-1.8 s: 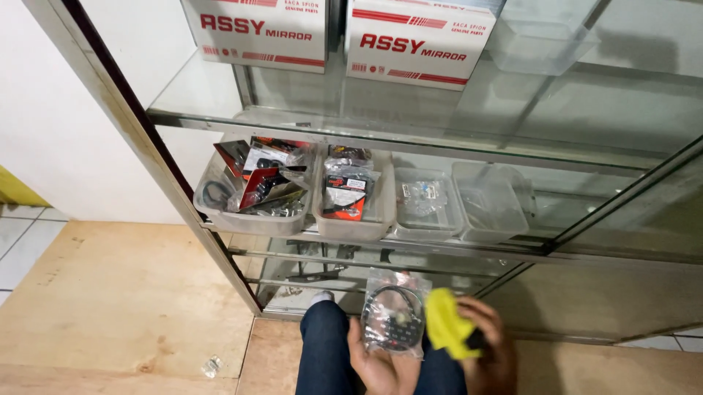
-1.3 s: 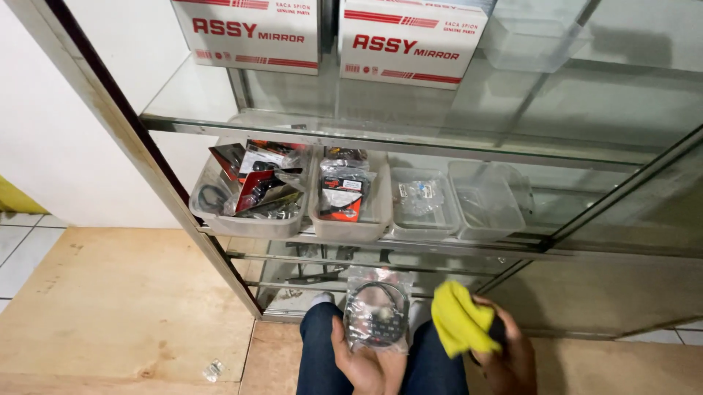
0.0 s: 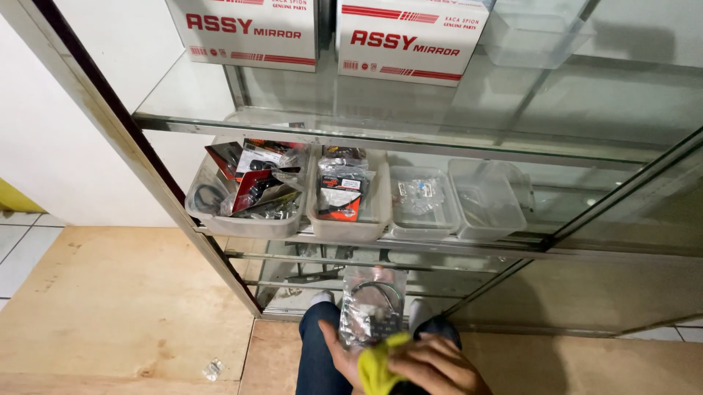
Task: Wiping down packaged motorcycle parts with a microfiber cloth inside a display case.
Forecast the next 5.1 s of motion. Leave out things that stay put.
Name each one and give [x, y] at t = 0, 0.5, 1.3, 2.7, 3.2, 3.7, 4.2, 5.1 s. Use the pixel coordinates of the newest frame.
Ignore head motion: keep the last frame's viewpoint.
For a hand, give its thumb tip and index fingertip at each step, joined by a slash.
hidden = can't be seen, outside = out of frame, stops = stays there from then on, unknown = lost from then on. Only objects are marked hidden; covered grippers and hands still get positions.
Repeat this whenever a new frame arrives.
yellow and black microfiber cloth: [380, 366] [388, 309] [398, 304] [427, 349] [391, 340] [423, 301] [378, 369] [393, 365]
clear bag with rubber ring and black part: [372, 307] [380, 325] [383, 314] [379, 306] [382, 305] [389, 316] [385, 311] [386, 308]
left hand: [320, 324]/[363, 286] [333, 335]/[372, 288] [338, 322]/[376, 281] [330, 314]/[375, 273] [339, 314]/[376, 275] [346, 318]/[385, 281] [339, 310]/[379, 276] [338, 308]/[379, 270]
right hand: [409, 376]/[402, 352] [408, 334]/[394, 301] [412, 327]/[403, 294] [442, 371]/[429, 344] [406, 362]/[397, 333] [427, 330]/[424, 294] [403, 391]/[397, 374] [418, 384]/[415, 363]

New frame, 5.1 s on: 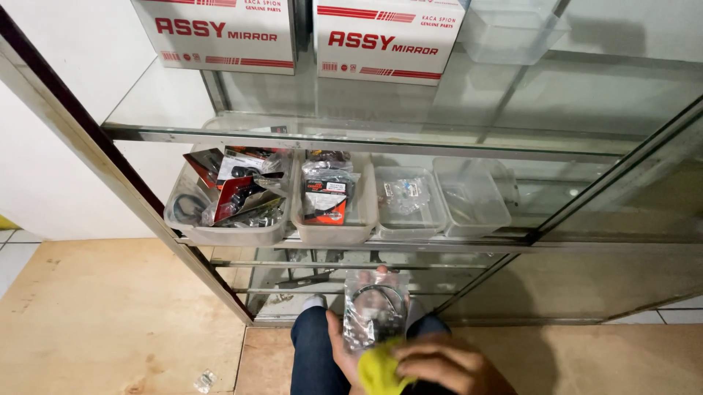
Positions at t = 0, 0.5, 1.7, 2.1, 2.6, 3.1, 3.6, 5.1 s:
yellow and black microfiber cloth: [383, 370] [398, 278] [420, 254] [410, 306] [401, 289] [421, 305] [419, 360] [424, 280]
clear bag with rubber ring and black part: [376, 311] [391, 320] [382, 307] [378, 307] [383, 296] [375, 286] [378, 286] [388, 294]
left hand: [326, 313]/[368, 272] [346, 327]/[381, 291] [339, 309]/[373, 270] [335, 313]/[373, 270] [342, 299]/[378, 261] [327, 290]/[370, 254] [331, 289]/[371, 253] [342, 289]/[382, 261]
right hand: [409, 388]/[406, 366] [408, 293]/[401, 280] [437, 275]/[419, 256] [435, 324]/[412, 313] [425, 302]/[410, 273] [423, 323]/[417, 302] [442, 372]/[421, 340] [449, 300]/[427, 289]

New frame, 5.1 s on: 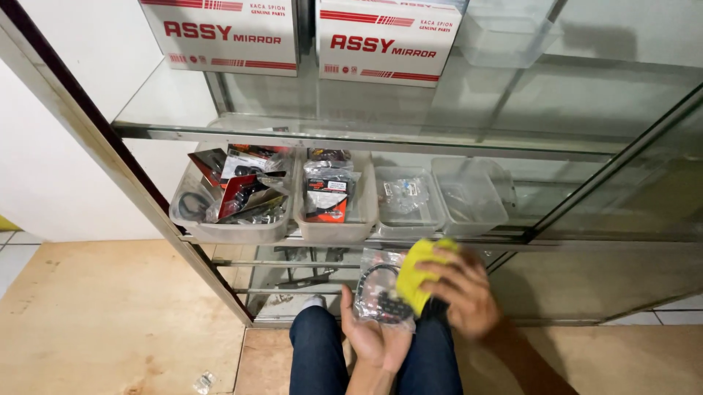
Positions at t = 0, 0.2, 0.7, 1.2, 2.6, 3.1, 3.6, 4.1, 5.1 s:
yellow and black microfiber cloth: [423, 276] [447, 242] [405, 283] [388, 353] [430, 341] [440, 288] [435, 339] [394, 346] [411, 361]
left hand: [343, 285]/[382, 258] [347, 288]/[383, 258] [347, 296]/[398, 266] [348, 298]/[394, 286] [348, 287]/[401, 262] [346, 281]/[390, 253] [337, 282]/[381, 251] [331, 288]/[375, 256] [328, 290]/[372, 255]
right hand: [448, 296]/[425, 285] [469, 265]/[446, 247] [433, 305]/[409, 297] [409, 377]/[393, 371] [444, 334]/[422, 312] [459, 301]/[448, 275] [444, 345]/[424, 306] [421, 358]/[389, 330] [432, 353]/[403, 321]

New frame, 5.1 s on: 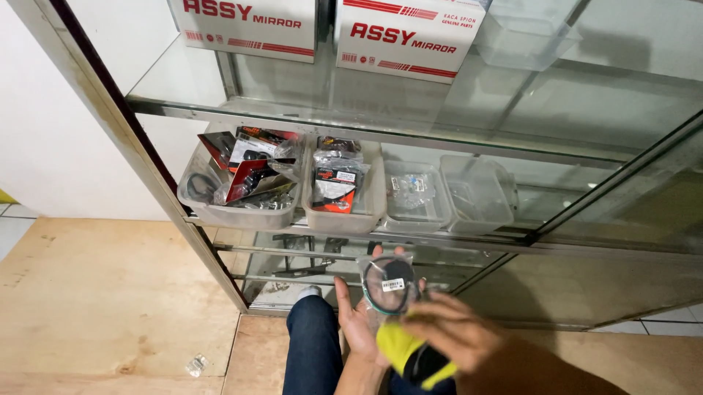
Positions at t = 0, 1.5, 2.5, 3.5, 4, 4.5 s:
yellow and black microfiber cloth: [414, 352] [432, 300] [391, 306] [389, 352] [412, 338] [444, 318]
clear bag with rubber ring and black part: [390, 287] [385, 293] [378, 284] [376, 318] [378, 321] [369, 306]
left hand: [334, 278]/[379, 247] [327, 285]/[376, 247] [326, 282]/[369, 246] [350, 305]/[371, 301] [371, 325]/[369, 321] [342, 315]/[358, 294]
right hand: [435, 346]/[408, 313] [448, 323]/[423, 290] [406, 338]/[390, 302] [399, 348]/[386, 311] unknown

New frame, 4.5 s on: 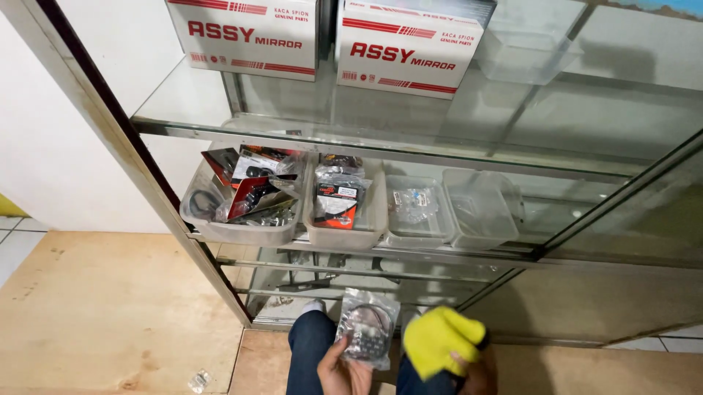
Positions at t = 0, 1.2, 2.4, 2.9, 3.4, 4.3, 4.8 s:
yellow and black microfiber cloth: [443, 343] [421, 360] [396, 346] [403, 370] [407, 385] [378, 344] [378, 345]
clear bag with rubber ring and black part: [367, 327] [359, 306] [388, 321] [400, 341] [404, 365] [359, 212] [348, 214]
left hand: [339, 337]/[356, 315] [333, 320]/[351, 298] [349, 332]/[379, 319] [380, 348]/[395, 323] [392, 374]/[401, 347] [340, 203]/[344, 192] [333, 204]/[329, 197]
right hand: outside/[462, 384] [441, 380]/[424, 337] [399, 361]/[400, 329] unknown

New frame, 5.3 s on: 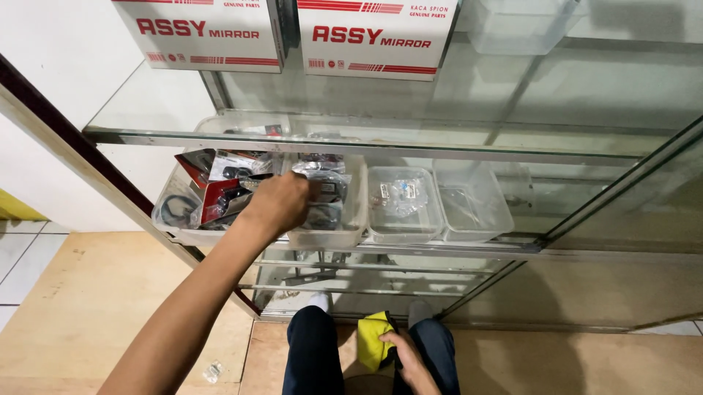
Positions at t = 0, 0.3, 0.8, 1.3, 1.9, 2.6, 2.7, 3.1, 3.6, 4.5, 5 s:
yellow and black microfiber cloth: [376, 341] [377, 340] [376, 342] [377, 342] [371, 342] [383, 332] [394, 324] [437, 337] [468, 268] [413, 340] [405, 331]
small clear packet with barcode label: hidden hidden hidden hidden hidden [276, 276] [291, 291] [368, 304] [396, 332] [388, 332] [388, 344]
left hand: [294, 199]/[291, 203] [296, 207]/[291, 202] [292, 196]/[275, 174] [245, 193]/[231, 178] [268, 149]/[266, 142] [257, 288]/[255, 281] [272, 298]/[273, 283] [354, 304]/[368, 281] [378, 325]/[398, 306] [376, 321]/[393, 301] [378, 325]/[396, 309]
right hand: [384, 335]/[377, 334] [384, 336]/[378, 335] [383, 337]/[380, 333] [383, 336]/[379, 335] [382, 337]/[379, 332] [390, 329]/[385, 325] [400, 323]/[398, 315] [437, 355]/[450, 345] [483, 297]/[463, 283] [426, 382]/[398, 355] [419, 355]/[391, 332]

